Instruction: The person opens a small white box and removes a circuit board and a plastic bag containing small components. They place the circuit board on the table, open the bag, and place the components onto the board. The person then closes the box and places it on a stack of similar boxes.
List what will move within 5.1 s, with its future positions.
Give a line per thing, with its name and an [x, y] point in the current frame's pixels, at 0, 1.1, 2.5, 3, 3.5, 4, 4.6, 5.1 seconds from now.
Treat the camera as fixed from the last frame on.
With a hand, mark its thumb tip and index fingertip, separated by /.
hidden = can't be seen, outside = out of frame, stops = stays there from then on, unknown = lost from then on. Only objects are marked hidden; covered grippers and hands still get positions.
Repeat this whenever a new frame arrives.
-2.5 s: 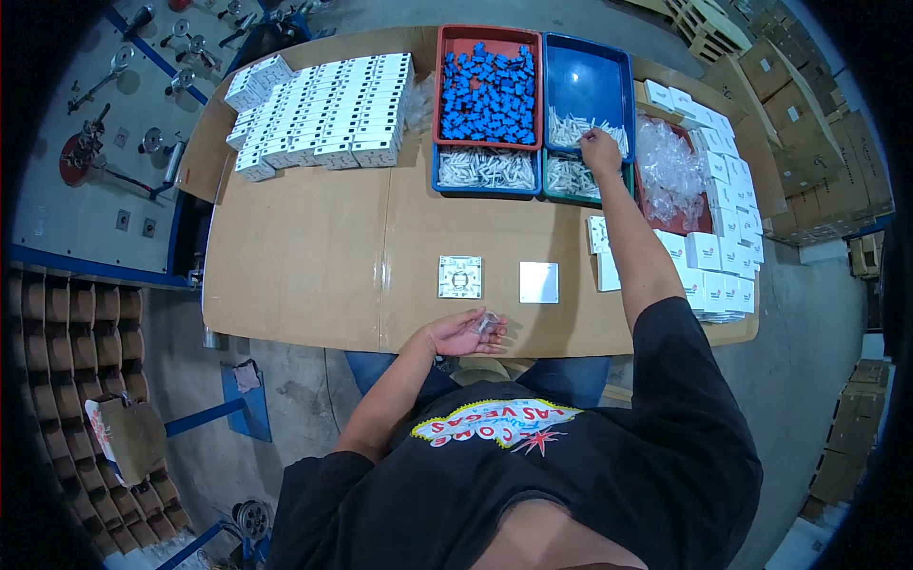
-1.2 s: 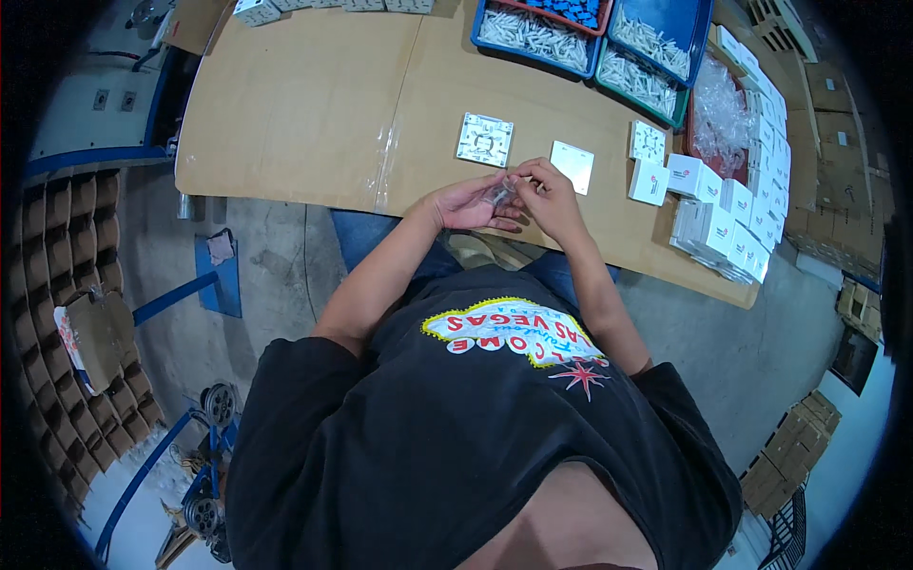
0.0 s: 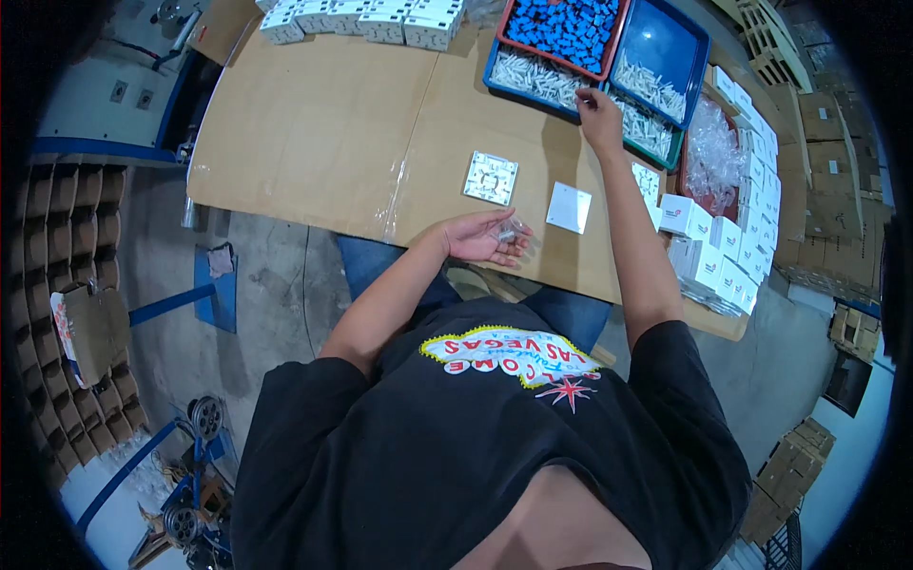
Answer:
small clear plastic bag: [511, 232] [502, 231] [491, 236] [490, 235] [491, 237] [488, 240] [499, 235] [503, 230]
right hand: [576, 101]/[577, 94] [516, 216]/[511, 221] [506, 223]/[499, 228] [505, 226]/[499, 226] [503, 229]/[499, 227] [501, 240]/[498, 236] [510, 237]/[509, 229] [516, 235]/[510, 219]

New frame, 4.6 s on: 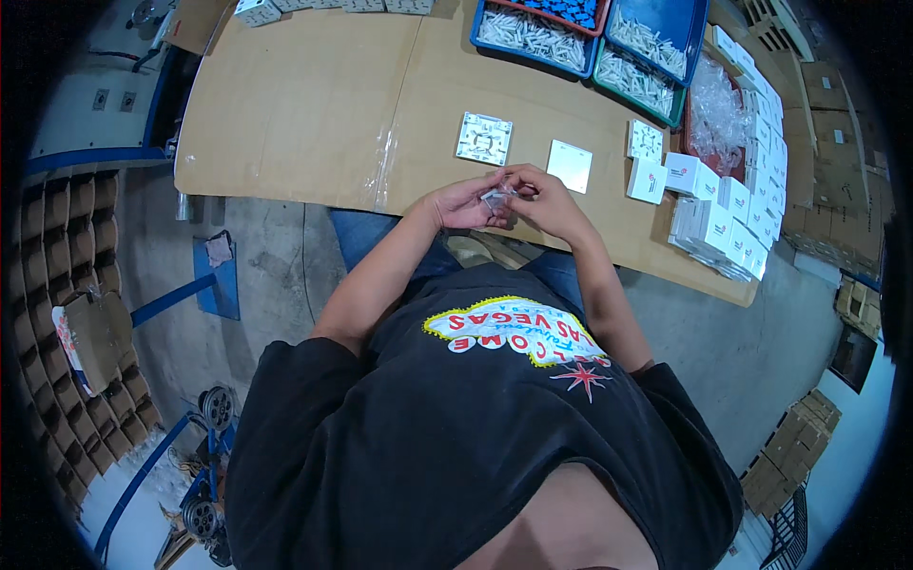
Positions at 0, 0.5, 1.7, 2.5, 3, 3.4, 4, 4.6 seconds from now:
small clear plastic bag: [496, 197] [501, 192] [514, 187] stops
left hand: [496, 170]/[519, 188] [500, 169]/[526, 187] [503, 192]/[529, 185] stops
right hand: [509, 199]/[507, 190] [514, 196]/[507, 180] [524, 193]/[520, 178] [523, 195]/[518, 183] [523, 191]/[519, 182] [522, 198]/[515, 184] [529, 191]/[526, 183] [529, 187]/[528, 181]

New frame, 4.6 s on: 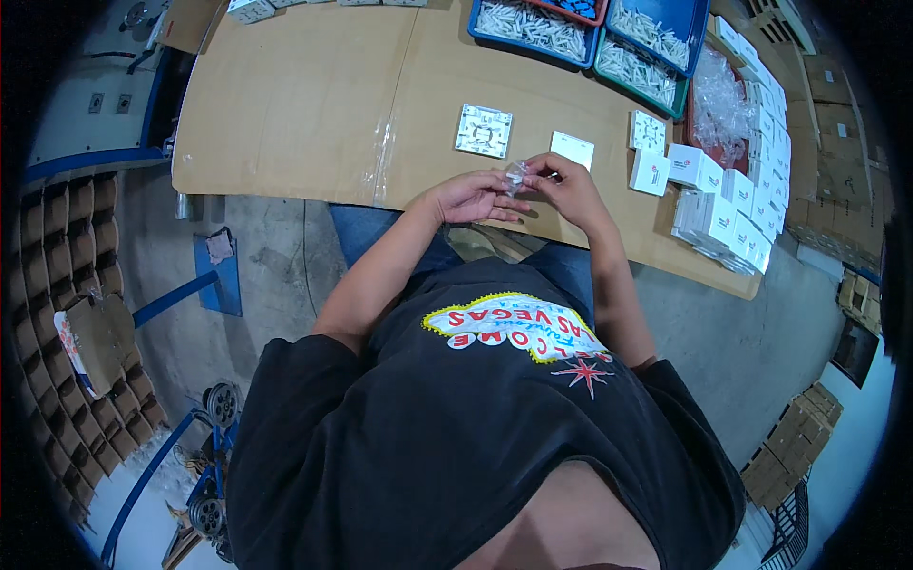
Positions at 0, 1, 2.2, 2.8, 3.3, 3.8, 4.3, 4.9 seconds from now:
small clear plastic bag: [515, 178] [514, 179] [511, 186] [508, 186] [506, 189] [503, 184] stops
left hand: [505, 183]/[528, 182] [506, 171]/[529, 181] [508, 172]/[530, 182] [507, 166]/[530, 185] [508, 166]/[521, 189] [498, 161]/[519, 183] [493, 159]/[519, 184] [487, 160]/[513, 186]
right hand: [530, 179]/[530, 174] [525, 182]/[531, 177] [527, 192]/[524, 183] [525, 195]/[519, 191] [521, 195]/[516, 190] [520, 185]/[517, 182] [606, 103]/[606, 99] [644, 85]/[648, 84]

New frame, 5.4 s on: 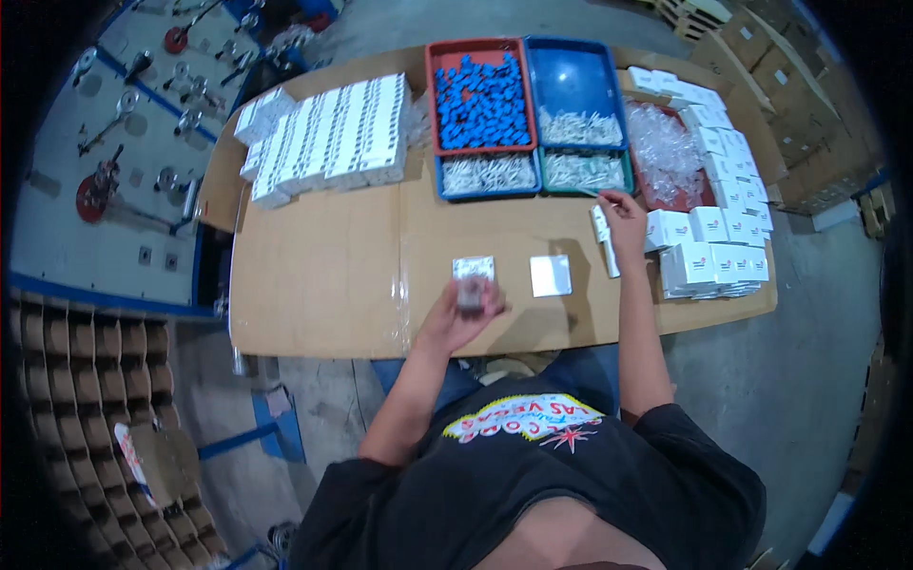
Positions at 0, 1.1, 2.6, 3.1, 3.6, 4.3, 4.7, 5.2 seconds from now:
small clear plastic bag: [469, 295] [496, 272] stops
left hand: [446, 275]/[487, 284] [474, 250]/[508, 262] [490, 260]/[491, 251] [490, 264]/[495, 253] [492, 263]/[492, 254] [493, 265]/[493, 257] stops
right hand: [600, 198]/[599, 194] [507, 259]/[508, 250] [513, 260]/[510, 253] [516, 260]/[515, 255] [515, 257]/[515, 250] [510, 264]/[510, 259] stops

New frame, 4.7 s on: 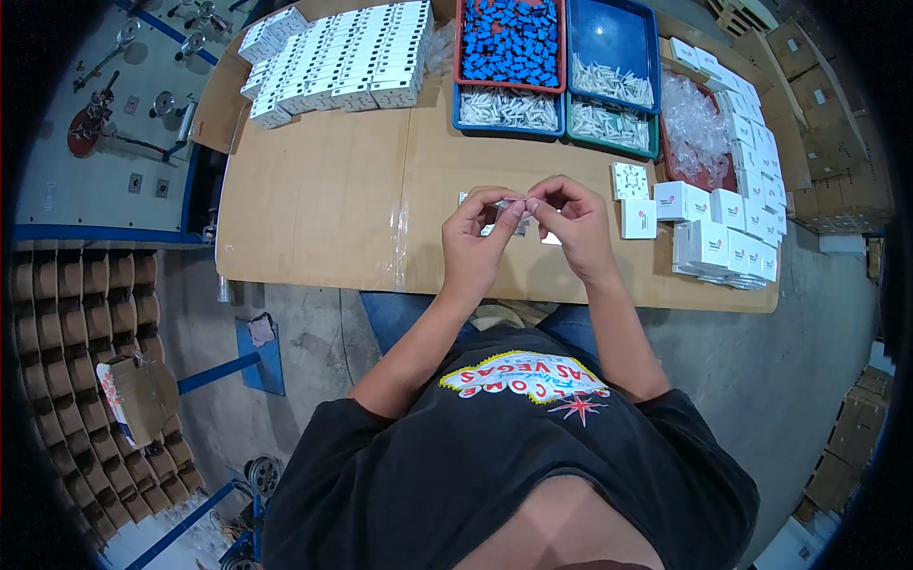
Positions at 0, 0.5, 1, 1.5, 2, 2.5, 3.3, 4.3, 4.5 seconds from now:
small clear plastic bag: [518, 214] [513, 213] [510, 215] [497, 225] [488, 228] [483, 222] stops
left hand: [518, 208]/[517, 198] [514, 204]/[513, 199] [514, 206]/[515, 194] [484, 214]/[491, 211] [487, 230]/[487, 215] [477, 222]/[475, 213] [481, 229]/[476, 218] [485, 237]/[481, 224] [486, 237]/[481, 225]
right hand: [528, 204]/[528, 199] [527, 204]/[526, 200] [524, 205]/[521, 193] [509, 234]/[506, 223] [504, 235]/[502, 224] [495, 220]/[494, 213] [495, 220]/[496, 216] [501, 224]/[501, 223] [502, 221]/[501, 221]

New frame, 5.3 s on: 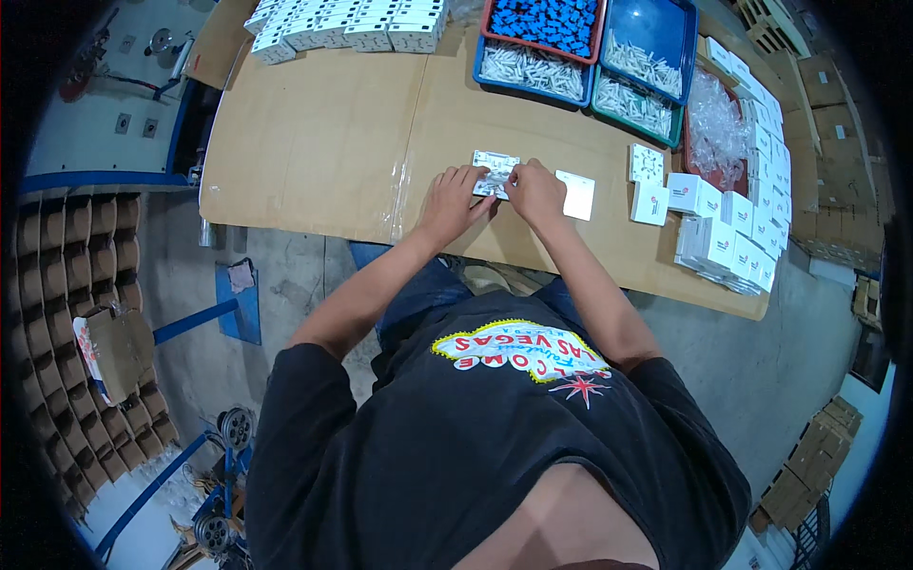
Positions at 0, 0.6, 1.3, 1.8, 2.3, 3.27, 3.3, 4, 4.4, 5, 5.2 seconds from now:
small blue connector: hidden hidden hidden hidden hidden [542, 51] [537, 68] [497, 160] stops
left hand: [491, 199]/[486, 175] [494, 214]/[477, 162] [508, 203]/[481, 148] stops
right hand: [512, 186]/[516, 183] [518, 193]/[523, 188] [566, 128]/[566, 125] outside outside [562, 47]/[550, 36] [547, 72]/[543, 60] [500, 170]/[499, 154] [499, 168]/[497, 153] [502, 176]/[504, 157] [557, 186]/[575, 171]

